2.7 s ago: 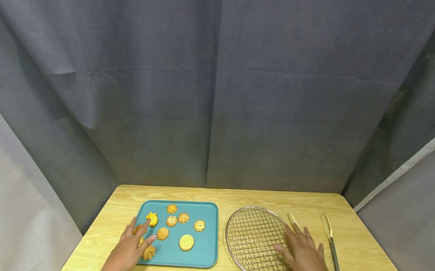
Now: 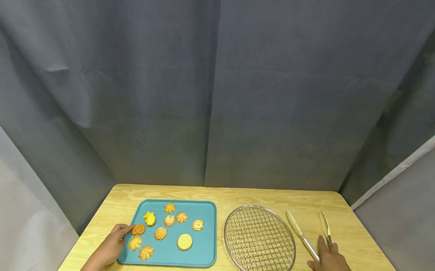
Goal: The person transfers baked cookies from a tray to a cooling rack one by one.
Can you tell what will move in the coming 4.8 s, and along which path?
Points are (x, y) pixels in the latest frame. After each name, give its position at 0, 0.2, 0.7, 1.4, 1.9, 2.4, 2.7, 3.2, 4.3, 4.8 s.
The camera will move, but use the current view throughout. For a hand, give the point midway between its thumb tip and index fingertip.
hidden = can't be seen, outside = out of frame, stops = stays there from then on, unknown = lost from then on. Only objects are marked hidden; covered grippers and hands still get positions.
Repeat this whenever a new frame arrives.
metal tongs with cream tips: (302, 236) (302, 236) (303, 237) (305, 237) (306, 233) (305, 232) (303, 233) (297, 233) (282, 237) (275, 241)
right hand: (317, 247) (318, 247) (318, 248) (326, 247) (328, 241) (326, 239) (324, 238) (319, 236) (304, 236) (298, 238)

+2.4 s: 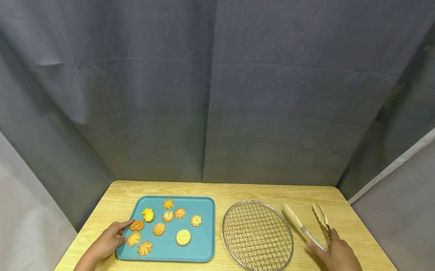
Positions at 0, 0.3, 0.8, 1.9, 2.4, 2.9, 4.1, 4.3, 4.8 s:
metal tongs with cream tips: (302, 227) (300, 228) (294, 228) (280, 233) (275, 238) (270, 241) (255, 243) (252, 244) (245, 245)
right hand: (324, 234) (321, 232) (316, 230) (302, 231) (296, 233) (291, 235) (274, 235) (271, 235) (263, 236)

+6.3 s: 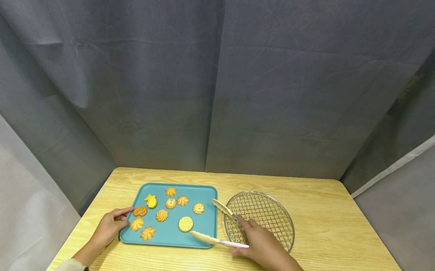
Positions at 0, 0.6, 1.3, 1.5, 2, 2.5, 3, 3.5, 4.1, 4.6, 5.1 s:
metal tongs with cream tips: (219, 242) (210, 241) (206, 241) (206, 239) (206, 238) (208, 237) (214, 234) (221, 229) (230, 226) (236, 226) (244, 224)
round yellow dotted biscuit: (186, 224) (186, 224) (186, 224) (186, 224) (186, 222) (189, 222) (194, 219) (201, 213) (210, 210) (216, 208) (225, 207)
right hand: (239, 231) (231, 229) (225, 229) (225, 230) (222, 232) (225, 231) (230, 228) (238, 224) (246, 223) (252, 223) (260, 223)

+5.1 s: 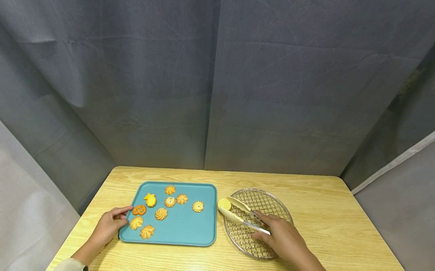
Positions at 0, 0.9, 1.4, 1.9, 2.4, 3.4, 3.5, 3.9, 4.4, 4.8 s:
metal tongs with cream tips: (243, 222) (255, 222) (255, 222) (254, 222) (252, 221) (249, 220) (247, 220) (243, 220) (239, 220) (235, 219)
round yellow dotted biscuit: (224, 205) (236, 204) stops
right hand: (259, 221) (269, 221) (270, 222) (269, 221) (268, 220) (265, 219) (264, 218) (260, 217) (255, 216) (252, 215)

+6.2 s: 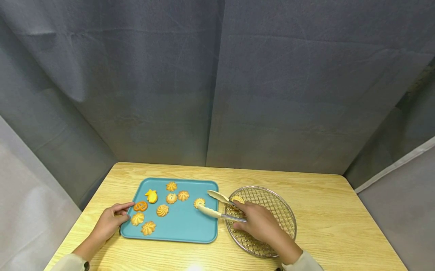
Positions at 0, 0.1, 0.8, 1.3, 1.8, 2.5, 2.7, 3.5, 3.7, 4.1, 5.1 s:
metal tongs with cream tips: (222, 215) (220, 215) (216, 214) (216, 214) (219, 215) (226, 217) (229, 218) (239, 219) (241, 220) (246, 223) (257, 232)
scalloped cookie with dark-speckled center: (199, 202) (199, 202) (199, 202) (199, 202) (202, 204) (207, 204) (210, 205) (219, 206) (221, 207) (226, 210) (236, 217)
right hand: (238, 210) (237, 210) (232, 209) (232, 209) (235, 211) (242, 214) (244, 214) (254, 217) (257, 217) (261, 221) (273, 230)

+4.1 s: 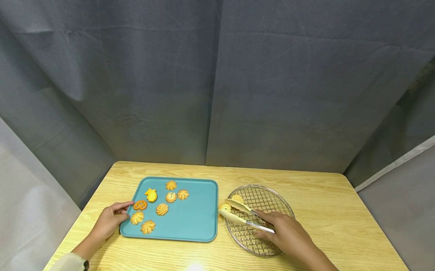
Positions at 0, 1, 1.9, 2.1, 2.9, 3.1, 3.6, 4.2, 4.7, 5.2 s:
metal tongs with cream tips: (246, 222) (257, 231) (257, 232) (257, 232) (251, 227) (248, 225) (242, 221) (235, 215) (226, 213) (221, 211)
scalloped cookie with dark-speckled center: (225, 209) (235, 216) stops
right hand: (261, 219) (273, 228) (273, 228) (273, 228) (266, 222) (264, 220) (258, 216) (250, 211) (244, 207) (238, 205)

